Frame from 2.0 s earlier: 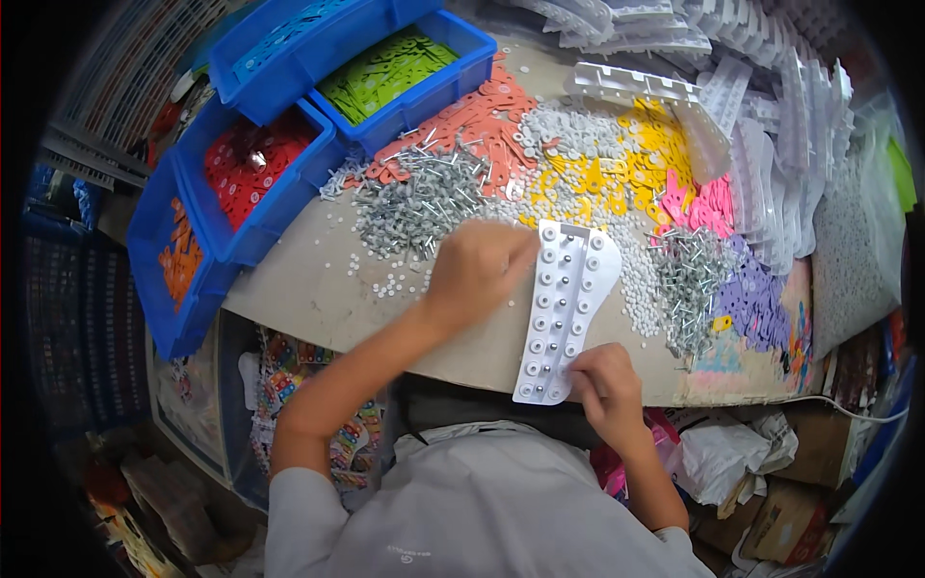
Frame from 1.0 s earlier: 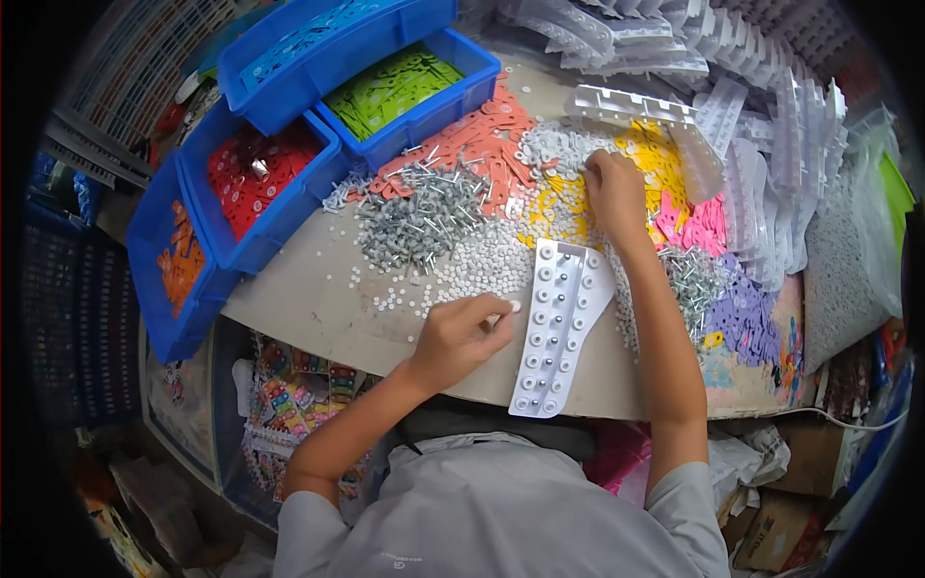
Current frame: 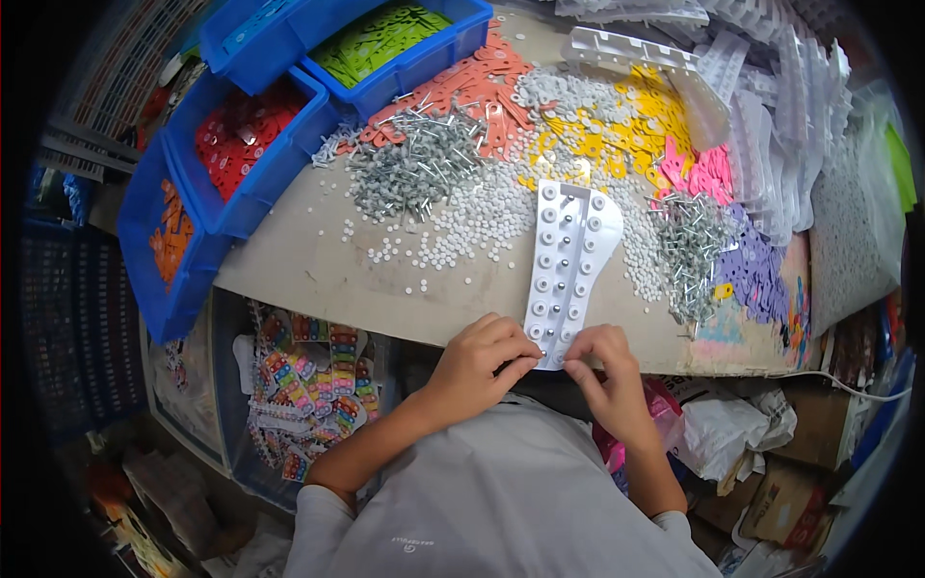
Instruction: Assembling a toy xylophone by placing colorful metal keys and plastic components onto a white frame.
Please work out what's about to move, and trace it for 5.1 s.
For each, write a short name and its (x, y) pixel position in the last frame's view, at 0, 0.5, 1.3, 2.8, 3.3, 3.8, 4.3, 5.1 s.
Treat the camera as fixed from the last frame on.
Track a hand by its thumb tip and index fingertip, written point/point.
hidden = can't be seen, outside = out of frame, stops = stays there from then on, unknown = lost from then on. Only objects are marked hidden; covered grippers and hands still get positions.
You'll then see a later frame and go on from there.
orange metal key: hidden hidden hidden (167, 213) (436, 239) (554, 193) (573, 198) (570, 196)
red metal key: hidden hidden hidden (360, 156) (603, 228) (561, 220) (563, 218) (572, 214)
left hand: (531, 361)/(533, 356) (533, 357)/(535, 350) (474, 284)/(467, 259) (179, 216)/(180, 217) (419, 241)/(423, 238) (532, 187)/(519, 184) (560, 193)/(553, 152) (290, 50)/(293, 48)
right hand: (572, 362)/(577, 355) (569, 354)/(572, 351) (408, 163)/(394, 146) (387, 139)/(405, 111) (613, 227)/(620, 224) (561, 219)/(577, 195) (557, 221)/(596, 174) (422, 56)/(425, 37)

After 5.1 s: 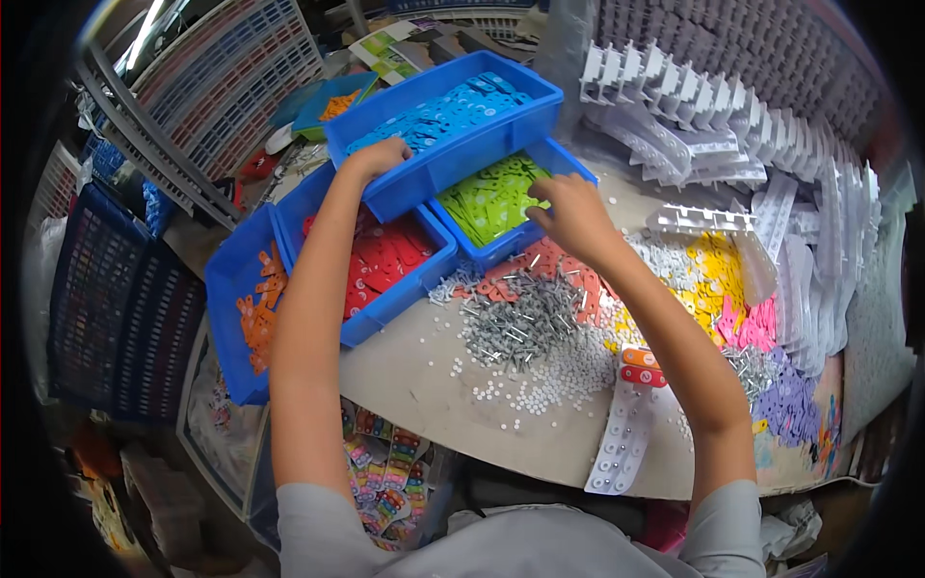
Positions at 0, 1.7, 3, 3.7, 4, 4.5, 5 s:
blue metal key: hidden (584, 353) (634, 381) (635, 392) stops
green metal key: hidden (672, 410) (625, 410) (634, 410) stops
left hand: (408, 172)/(408, 169) (571, 347)/(574, 326) (617, 380)/(610, 369) (630, 390)/(625, 377) (628, 366)/(623, 351) (590, 284)/(574, 274) (580, 274)/(564, 269)
right hand: (534, 217)/(537, 198) (671, 409)/(671, 397) (631, 412)/(640, 405) (629, 414)/(663, 387) (632, 412)/(661, 390) (636, 407)/(653, 397) (682, 309)/(689, 302)

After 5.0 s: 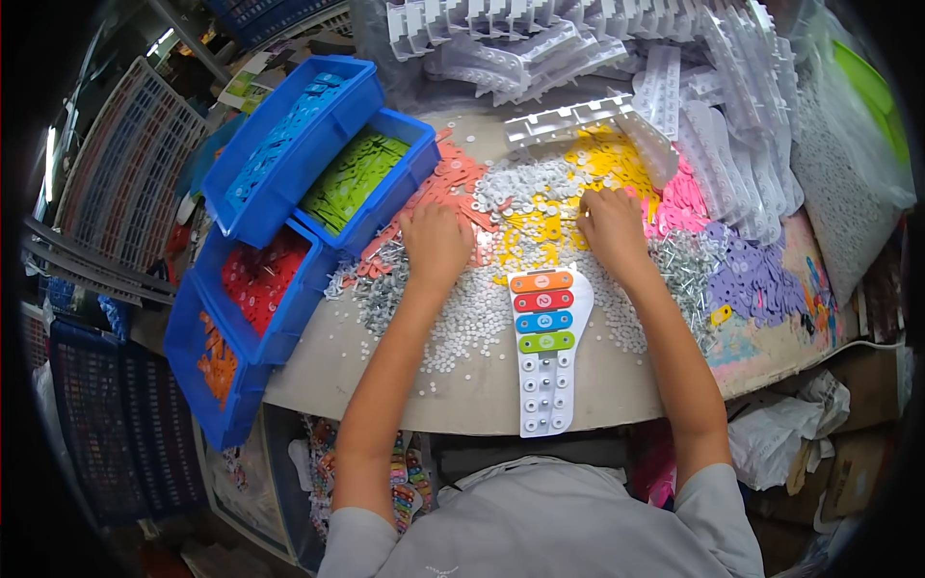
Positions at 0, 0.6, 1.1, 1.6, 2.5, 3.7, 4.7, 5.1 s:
salmon metal key: hidden (473, 258) (481, 317) (535, 352) (545, 361) stops
yellow metal key: hidden hidden hidden (597, 334) (547, 383) stops
pink metal key: hidden hidden hidden hidden hidden (613, 311) (546, 407) (546, 403)
left hand: (462, 222)/(445, 223) (474, 253)/(480, 251) (480, 318)/(481, 320) (523, 355)/(525, 350) (533, 384)/(512, 349) (501, 374)/(495, 361) (533, 407)/(518, 369) (525, 404)/(511, 366)
right hand: (585, 218)/(588, 208) (571, 220)/(574, 208) (594, 211)/(595, 204) (620, 327)/(619, 327) (568, 379)/(575, 375) (620, 304)/(622, 289) (558, 406)/(576, 403) (596, 381)/(604, 379)

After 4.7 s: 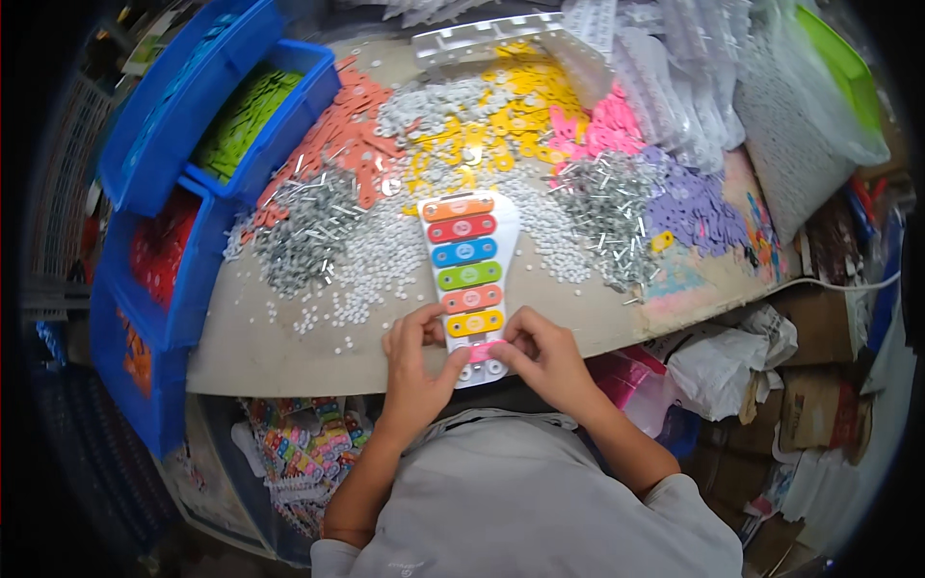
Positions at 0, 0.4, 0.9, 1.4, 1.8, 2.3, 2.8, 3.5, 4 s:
purple metal key: hidden hidden hidden (531, 345) (479, 373) stops
left hand: (465, 352)/(443, 310) (456, 349)/(435, 308) (449, 349)/(433, 317) (454, 349)/(439, 319) (468, 364)/(448, 323) (418, 342)/(403, 326) (319, 278)/(312, 288) (355, 291)/(345, 275) (403, 225)/(409, 220)
right hand: (494, 348)/(513, 344) (532, 317)/(541, 314) (657, 224)/(667, 233) (558, 327)/(563, 316) (496, 369)/(510, 362) (519, 349)/(535, 346) (557, 326)/(559, 327) (629, 285)/(630, 280) (510, 191)/(507, 181)

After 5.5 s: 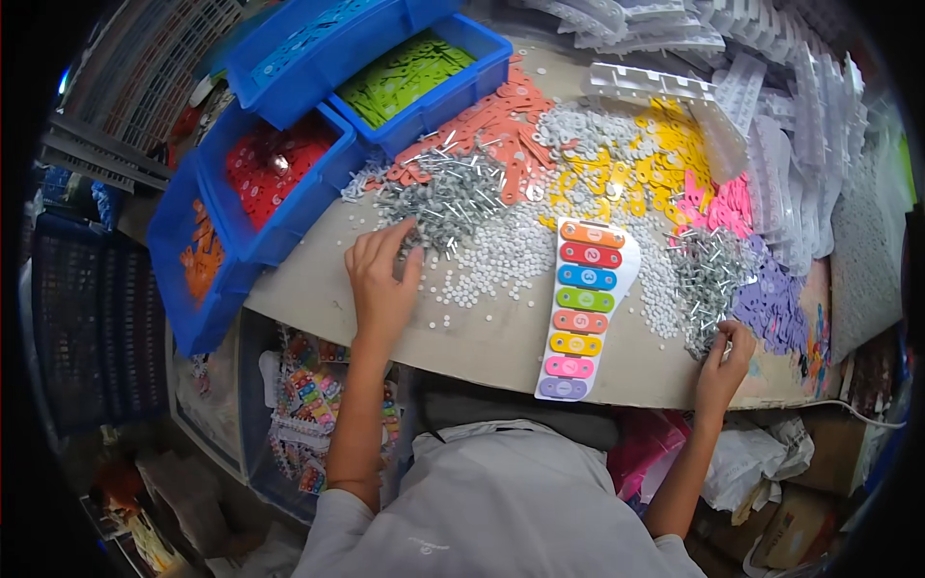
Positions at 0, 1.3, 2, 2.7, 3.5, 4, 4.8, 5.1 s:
white-headed pin: hidden hidden hidden (487, 273) (571, 228) hidden hidden (568, 231)
left hand: (411, 250)/(407, 225) (376, 215)/(371, 198) (349, 212)/(346, 194) (482, 275)/(487, 260) (574, 219)/(568, 223) (590, 226)/(569, 231) (379, 190)/(378, 185) (374, 196)/(371, 201)
right hand: (724, 332)/(724, 329) (700, 340)/(703, 334) (739, 338)/(742, 332) (736, 269)/(739, 272) (625, 239)/(631, 236) (616, 234)/(631, 254) (694, 286)/(696, 293) (752, 300)/(755, 296)

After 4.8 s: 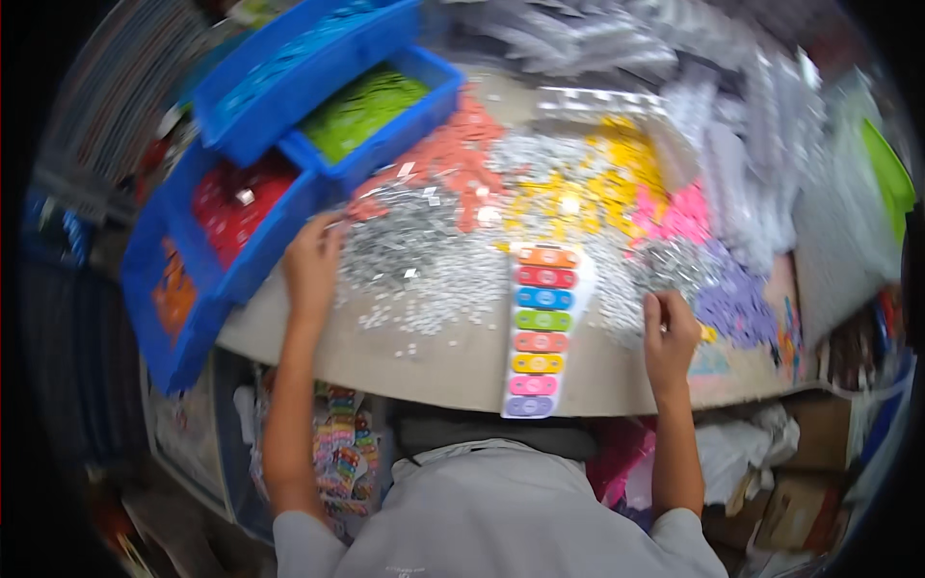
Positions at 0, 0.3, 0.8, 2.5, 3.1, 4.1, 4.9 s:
left hand: (339, 224)/(338, 219) (335, 230)/(332, 235) (368, 254)/(368, 245) (541, 272)/(514, 270) (422, 232)/(417, 225) (338, 255)/(342, 258) (514, 295)/(520, 292)
right hand: (652, 295)/(654, 302) (714, 302)/(716, 298) (718, 277)/(721, 282) (562, 276)/(577, 260) (600, 278)/(612, 264) (709, 271)/(713, 274) (573, 297)/(571, 308)

